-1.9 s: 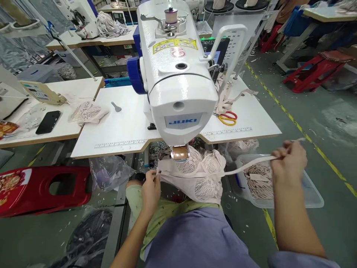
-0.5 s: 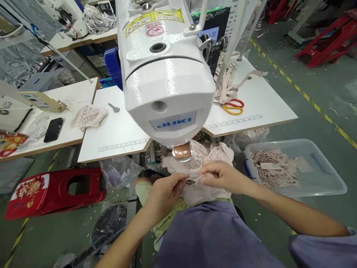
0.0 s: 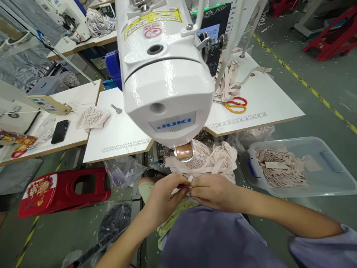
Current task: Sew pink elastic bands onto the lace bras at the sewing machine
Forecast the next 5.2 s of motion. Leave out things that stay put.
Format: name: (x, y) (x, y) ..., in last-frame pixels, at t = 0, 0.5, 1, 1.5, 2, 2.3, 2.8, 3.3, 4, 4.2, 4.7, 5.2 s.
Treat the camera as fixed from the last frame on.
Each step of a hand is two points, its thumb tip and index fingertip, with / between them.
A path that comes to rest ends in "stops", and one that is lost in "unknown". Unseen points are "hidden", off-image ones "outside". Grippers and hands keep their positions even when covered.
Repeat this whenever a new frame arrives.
pale pink lace bra with elastic straps: (191, 189) (192, 189) (199, 190) (203, 189) (203, 189) (204, 188) (206, 174) (202, 176) (210, 170) (212, 168) (215, 170) (211, 170)
left hand: (186, 186)/(190, 189) (188, 177)/(190, 179) (186, 176)/(191, 178) (193, 178)/(196, 179) (194, 178)/(197, 177) (193, 173)/(189, 182) (177, 163)/(185, 156) (175, 162)/(185, 154) (180, 158)/(184, 150) (180, 158)/(185, 153) (181, 159)/(187, 149) (177, 159)/(182, 151)
right hand: (193, 195)/(193, 199) (192, 186)/(189, 192) (193, 178)/(190, 184) (200, 174)/(200, 181) (200, 179)/(197, 184) (197, 174)/(197, 178) (192, 149)/(201, 152) (191, 151)/(185, 150) (192, 145)/(183, 144) (189, 142)/(180, 142) (191, 143)/(180, 138) (190, 145)/(181, 135)

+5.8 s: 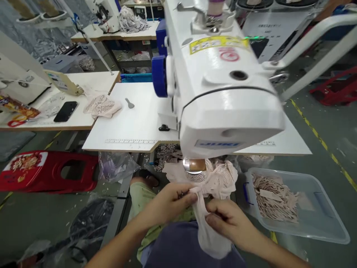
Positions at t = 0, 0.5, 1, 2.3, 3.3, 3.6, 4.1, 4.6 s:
pale pink lace bra with elastic straps: (210, 227) (181, 204) (190, 212) (211, 209) (198, 205) (196, 203) (196, 201) (206, 202)
scissors with red and yellow handles: hidden hidden hidden (245, 142) (207, 202) (207, 203) (207, 201) (249, 144)
left hand: (198, 195)/(195, 205) (155, 180)/(153, 184) (172, 187)/(177, 187) (187, 182)/(188, 193) (183, 182)/(187, 189) (183, 177)/(183, 188) (180, 176)/(180, 186) (175, 175)/(180, 174)
right hand: (205, 214)/(215, 222) (167, 179)/(173, 178) (179, 188)/(174, 181) (243, 139)/(242, 134) (209, 203)/(201, 192) (210, 212)/(204, 194) (209, 202)/(201, 191) (241, 139)/(244, 142)

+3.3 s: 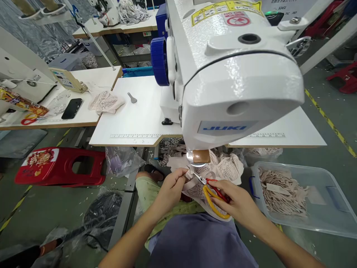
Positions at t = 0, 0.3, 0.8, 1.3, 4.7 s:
pale pink lace bra with elastic straps: (203, 197) (201, 194) (201, 193) (211, 193) (213, 177)
scissors with red and yellow handles: (212, 193) (212, 194) (212, 193) (255, 135) hidden
left hand: (187, 174)/(192, 181) (187, 169)/(188, 180) (185, 168)/(184, 178) (179, 167)/(184, 166) (191, 156)/(195, 159)
right hand: (214, 195)/(206, 184) (215, 203)/(209, 186) (213, 194)/(206, 183) (248, 130)/(251, 134) (207, 144)/(205, 140)

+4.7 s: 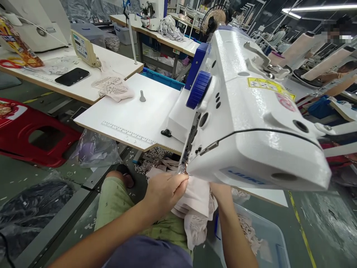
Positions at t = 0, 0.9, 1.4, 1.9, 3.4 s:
pale pink lace bra with elastic straps: (195, 207) (187, 242) outside (181, 251) (174, 248)
left hand: (185, 179)/(185, 182) (174, 222)/(170, 224) outside (164, 216)/(163, 204) (180, 214)/(169, 228)
right hand: (199, 171)/(197, 165) (177, 254)/(171, 253) (199, 245)/(188, 228) (194, 255)/(197, 261) (196, 233)/(187, 226)

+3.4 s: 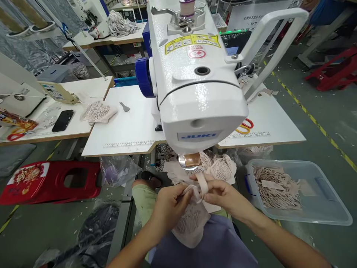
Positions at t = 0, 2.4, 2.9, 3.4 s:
pale pink lace bra with elastic straps: (192, 216) (197, 197) (198, 198) (198, 187)
left hand: (191, 189)/(187, 204) (193, 162)/(200, 162) (190, 166)/(195, 157) (188, 167)/(191, 162)

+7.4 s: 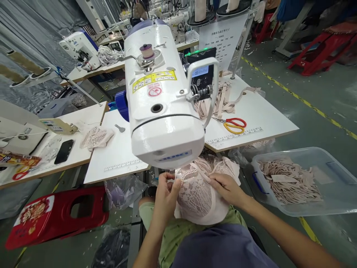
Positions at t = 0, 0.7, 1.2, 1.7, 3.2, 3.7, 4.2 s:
pale pink lace bra with elastic straps: (198, 197) (175, 221) (194, 212) (198, 213) (178, 205) (173, 207) (175, 201)
right hand: (206, 183)/(209, 192) (207, 214)/(207, 219) (215, 195)/(219, 187) (224, 196)/(233, 193) (177, 207)/(178, 207) (185, 218)/(186, 207) (204, 200)/(200, 200)

